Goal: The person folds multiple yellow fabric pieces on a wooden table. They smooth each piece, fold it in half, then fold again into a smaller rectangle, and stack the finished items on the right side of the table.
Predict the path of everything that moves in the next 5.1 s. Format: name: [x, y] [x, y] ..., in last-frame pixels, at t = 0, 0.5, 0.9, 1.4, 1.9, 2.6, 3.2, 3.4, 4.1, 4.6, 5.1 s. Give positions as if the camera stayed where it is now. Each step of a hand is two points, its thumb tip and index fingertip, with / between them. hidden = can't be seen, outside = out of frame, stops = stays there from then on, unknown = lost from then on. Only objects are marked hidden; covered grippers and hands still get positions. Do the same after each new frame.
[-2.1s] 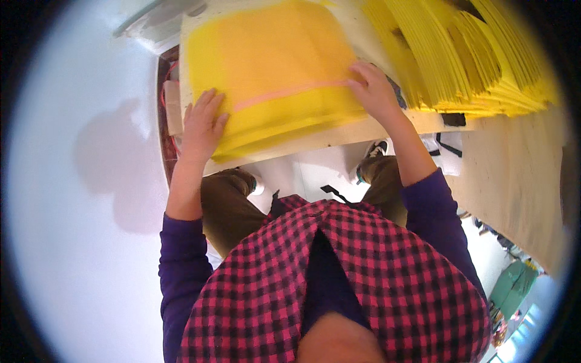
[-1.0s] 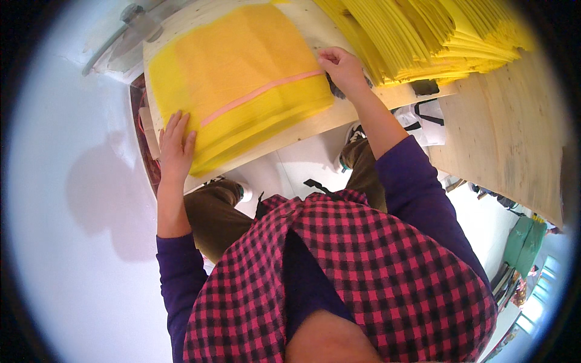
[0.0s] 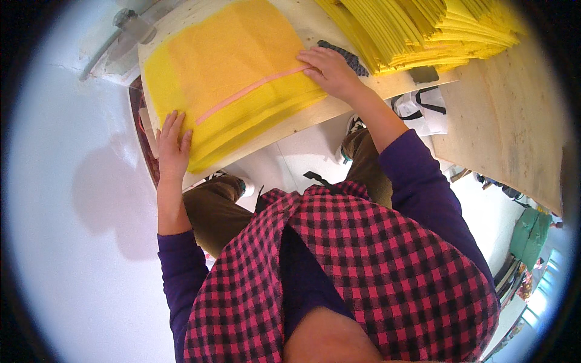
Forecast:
right hand: [305, 70]/[300, 56] [309, 64]/[306, 54] [307, 65]/[306, 58] [307, 62]/[307, 56] [311, 65]/[311, 60] [325, 64]/[323, 59] [331, 73]/[328, 67] [330, 74]/[329, 68] [308, 80]/[311, 63] [312, 76]/[309, 64] [310, 78]/[306, 66]

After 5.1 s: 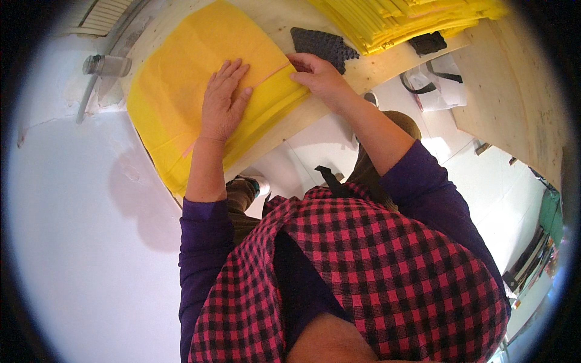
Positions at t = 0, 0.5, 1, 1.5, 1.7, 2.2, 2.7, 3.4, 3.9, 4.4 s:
right hand: [290, 75]/[285, 60] [289, 73]/[285, 60] [284, 70]/[288, 47] [269, 60]/[265, 52] [262, 55]/[259, 45] [293, 81]/[284, 53] [293, 80]/[279, 56] [291, 74]/[281, 53] [289, 68]/[281, 48] [266, 52]/[266, 46]

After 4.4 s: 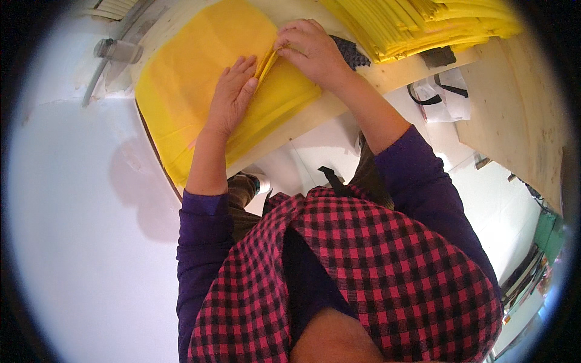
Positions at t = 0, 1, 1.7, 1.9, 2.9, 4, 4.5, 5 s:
right hand: [281, 51]/[281, 45] [304, 83]/[303, 60] [306, 85]/[301, 63] [306, 85]/[300, 62] [305, 83]/[301, 63] [299, 79]/[304, 50] [299, 80]/[301, 59] [298, 80]/[300, 61]

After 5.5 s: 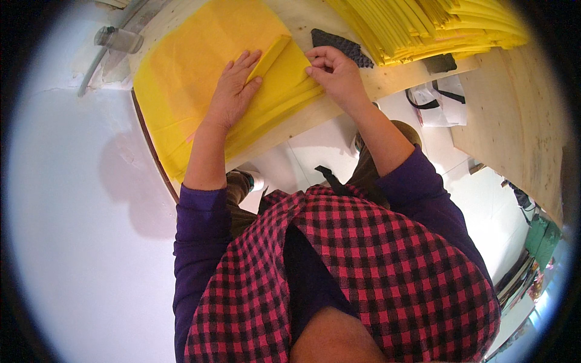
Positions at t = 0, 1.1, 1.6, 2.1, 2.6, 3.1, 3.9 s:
left hand: [259, 79]/[259, 53] [275, 92]/[266, 58] unknown
right hand: [307, 69]/[307, 56] [296, 57]/[298, 47] [302, 57]/[303, 48] [302, 68]/[305, 48] [305, 69]/[300, 52] [289, 52]/[291, 43] [304, 84]/[304, 54]

